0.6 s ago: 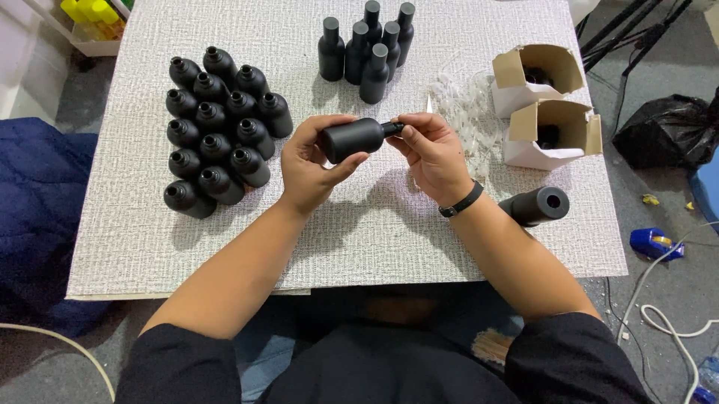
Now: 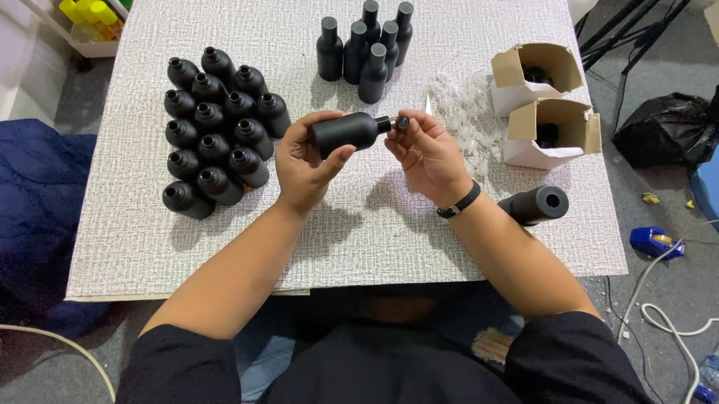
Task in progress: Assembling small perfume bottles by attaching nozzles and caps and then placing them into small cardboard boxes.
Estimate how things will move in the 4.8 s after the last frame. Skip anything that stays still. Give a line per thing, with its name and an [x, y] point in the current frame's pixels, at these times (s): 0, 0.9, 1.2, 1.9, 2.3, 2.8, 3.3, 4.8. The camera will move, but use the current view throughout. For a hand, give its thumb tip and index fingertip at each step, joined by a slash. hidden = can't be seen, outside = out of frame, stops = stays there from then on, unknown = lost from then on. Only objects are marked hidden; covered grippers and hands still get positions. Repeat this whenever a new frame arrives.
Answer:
matte black perfume bottle: [346, 134] [350, 137] [351, 137] [354, 136] [358, 140] [368, 156] [365, 154] [365, 141]
small black spray nozzle: [401, 122] [394, 127] [395, 127] [394, 128] [396, 130] [396, 132] [390, 129] [376, 105]
left hand: [351, 148]/[334, 116] [363, 152]/[343, 118] [362, 149]/[342, 117] [363, 148]/[345, 120] [365, 153]/[353, 130] [368, 150]/[373, 149] [355, 140]/[369, 150] [358, 141]/[368, 127]
right hand: [414, 123]/[403, 114] [409, 125]/[400, 118] [408, 125]/[400, 118] [408, 124]/[403, 120] [407, 124]/[405, 121] [407, 126]/[404, 120] [403, 127]/[394, 127] [384, 135]/[389, 95]

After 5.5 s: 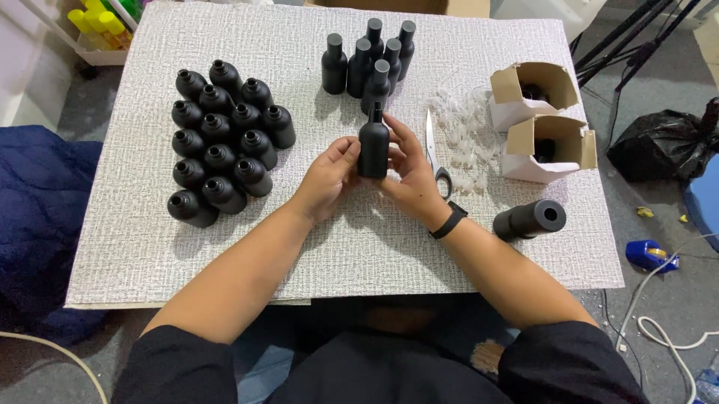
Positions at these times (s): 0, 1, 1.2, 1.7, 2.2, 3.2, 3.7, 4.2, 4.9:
matte black perfume bottle: [373, 150] [371, 148] [371, 146] [369, 142] [360, 143] [359, 151] [365, 162] [372, 156] [367, 152]
small black spray nozzle: [376, 111] [366, 108] [365, 106] [367, 105] [352, 111] [352, 113] [364, 124] [353, 123] [337, 125]
left hand: [355, 140]/[370, 145] [362, 149]/[359, 126] [359, 148]/[359, 127] [357, 145]/[353, 125] [362, 151]/[357, 131] [344, 136]/[361, 130] [362, 155]/[360, 128] [360, 150]/[363, 122] [340, 137]/[350, 126]
right hand: [361, 178]/[386, 113] [360, 182]/[379, 114] [364, 177]/[378, 120] [372, 167]/[385, 119] [376, 164]/[380, 129] [357, 183]/[363, 155] [357, 193]/[367, 157] [365, 186]/[385, 152] [362, 190]/[372, 146]

